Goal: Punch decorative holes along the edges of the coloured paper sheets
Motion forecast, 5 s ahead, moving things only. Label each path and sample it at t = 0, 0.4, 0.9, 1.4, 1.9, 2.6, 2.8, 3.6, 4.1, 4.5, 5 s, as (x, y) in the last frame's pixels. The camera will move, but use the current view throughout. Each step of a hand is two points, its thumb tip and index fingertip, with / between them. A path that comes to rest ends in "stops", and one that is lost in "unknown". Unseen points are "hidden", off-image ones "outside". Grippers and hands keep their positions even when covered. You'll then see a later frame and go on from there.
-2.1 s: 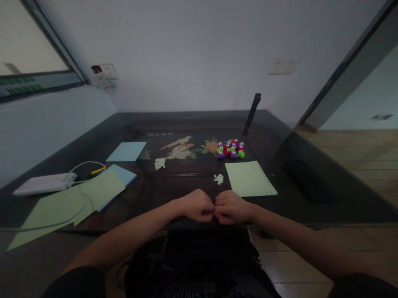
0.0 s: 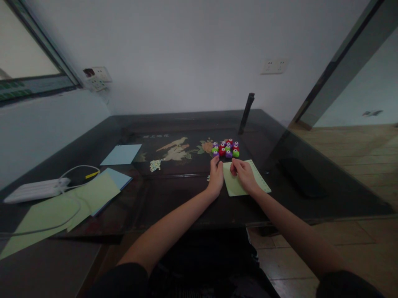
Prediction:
small clump of pale green paper cutouts: (209, 178) hidden hidden hidden hidden hidden hidden hidden (159, 167) stops
left hand: (221, 162)/(219, 156) (205, 162)/(207, 159) (177, 161)/(181, 161) (189, 169)/(194, 169) (182, 163)/(186, 160) (180, 164)/(184, 160) (181, 164)/(184, 161) (164, 164)/(166, 159) (204, 180)/(211, 176) (226, 172)/(224, 163) (231, 175)/(224, 162)
right hand: (232, 158)/(233, 171) (232, 158)/(233, 171) (231, 159)/(232, 172) (231, 159)/(232, 171) (230, 159)/(231, 171) (229, 160)/(231, 172) (229, 160)/(231, 172) (232, 158)/(233, 170) (235, 159)/(234, 161) (244, 159)/(244, 158) (237, 159)/(242, 161)

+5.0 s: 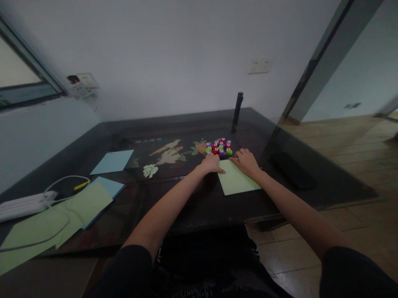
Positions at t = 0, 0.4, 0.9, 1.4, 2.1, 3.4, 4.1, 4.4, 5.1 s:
stack of light green punched paper sheets: (238, 176) (238, 176) (237, 174) (203, 160) (197, 166) (199, 168) stops
left hand: (226, 173)/(219, 161) (225, 174)/(221, 160) (223, 172)/(221, 165) (195, 158)/(192, 152) (189, 166)/(188, 151) (191, 169)/(184, 155) (186, 166)/(185, 153) (188, 166)/(181, 151) (190, 167)/(190, 159)
right hand: (231, 158)/(235, 159) (231, 158)/(234, 158) (237, 159)/(237, 153) (214, 162)/(212, 159) (215, 165)/(216, 148) (212, 167)/(214, 153) (212, 168)/(212, 158) stops

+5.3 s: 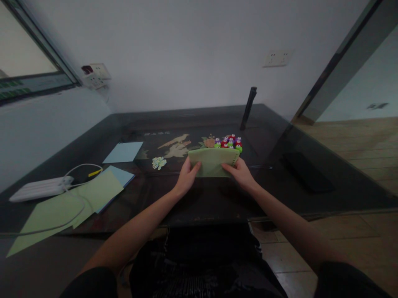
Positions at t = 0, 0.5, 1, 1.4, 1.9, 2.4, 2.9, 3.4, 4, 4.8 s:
stack of light green punched paper sheets: (213, 163) (212, 162) (213, 162) (214, 162) (214, 164) (213, 176) (213, 178) (212, 180) (211, 173) (211, 166)
left hand: (200, 162)/(199, 153) (200, 163)/(198, 153) (201, 163)/(202, 158) (202, 163)/(202, 156) (203, 164)/(204, 160) (197, 161)/(197, 153) (197, 163)/(199, 160) (198, 164)/(201, 162) (196, 159)/(200, 154) (193, 159)/(199, 154)
right hand: (222, 164)/(220, 156) (222, 164)/(221, 155) (222, 165)/(220, 156) (224, 161)/(226, 154) (225, 161)/(225, 154) (220, 170)/(219, 163) (220, 173)/(219, 163) (223, 167)/(221, 159) (225, 160)/(222, 152) (228, 157)/(225, 152)

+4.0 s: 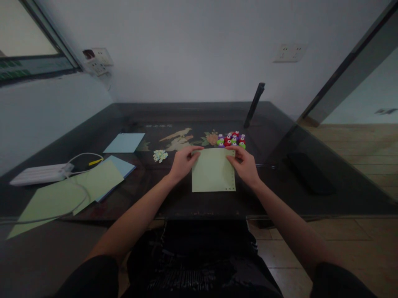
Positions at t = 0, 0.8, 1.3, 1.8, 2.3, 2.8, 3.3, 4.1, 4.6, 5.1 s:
stack of light green punched paper sheets: (213, 169) (214, 162) (214, 162) (213, 162) (213, 178) stops
left hand: (199, 153)/(203, 149) (196, 153)/(203, 148) (196, 154)/(203, 149) (197, 153)/(203, 149) (197, 161)/(201, 158) (199, 165)/(204, 162) (198, 164)/(204, 162) (198, 165)/(203, 163) (198, 163)/(203, 158) (226, 144)/(228, 139)
right hand: (228, 156)/(226, 149) (232, 154)/(229, 148) (232, 153)/(231, 147) (232, 154)/(230, 149) (223, 161)/(223, 156) (225, 165)/(222, 162) (225, 165)/(221, 162) (225, 166)/(222, 162) (227, 156)/(226, 153) (235, 131)/(233, 129)

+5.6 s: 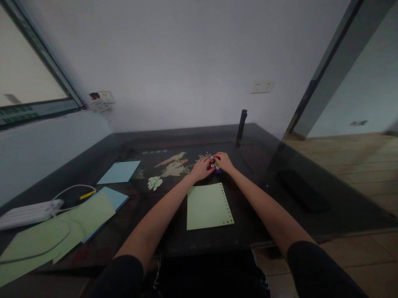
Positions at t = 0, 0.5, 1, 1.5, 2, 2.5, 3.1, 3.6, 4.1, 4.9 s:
bunch of small colourful craft punches: (214, 165) (198, 171) (201, 169) (202, 167) (198, 170) (197, 170) (196, 169) (201, 168) stops
left hand: (214, 168)/(213, 159) (198, 177)/(198, 162) (201, 162)/(204, 159) (200, 166)/(204, 160) (198, 167)/(202, 164) (195, 157)/(197, 158) (186, 158)/(191, 160) (198, 166)/(200, 162) (200, 168)/(201, 162) (200, 169)/(197, 158)
right hand: (215, 158)/(212, 157) (198, 162)/(194, 159) (198, 176)/(199, 161) (206, 173)/(203, 162) (206, 162)/(202, 160) (201, 165)/(200, 163) (202, 166)/(202, 165) (202, 168)/(202, 166) unknown

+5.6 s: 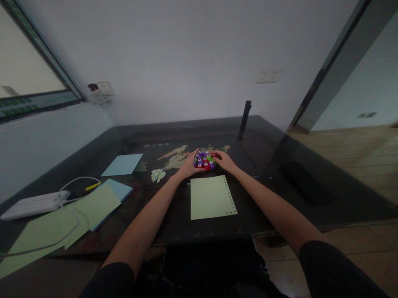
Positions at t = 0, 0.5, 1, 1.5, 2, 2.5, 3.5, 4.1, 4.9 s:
stack of light green punched paper sheets: (211, 196) (211, 196) (211, 196) (212, 196) (209, 196) (203, 191) stops
left hand: (205, 170)/(199, 149) (205, 166)/(200, 150) (201, 158)/(200, 150) (203, 220)/(209, 215) (199, 219)/(205, 214) (189, 212)/(196, 209) (213, 245)/(205, 244) (215, 242)/(206, 242) (214, 239)/(208, 239)
right hand: (214, 158)/(210, 155) (212, 157)/(210, 153) (212, 155)/(210, 153) (228, 191)/(223, 185) (233, 213)/(228, 210) (223, 209)/(220, 206) (217, 236)/(224, 235) (218, 232)/(224, 233) (220, 232)/(225, 232)

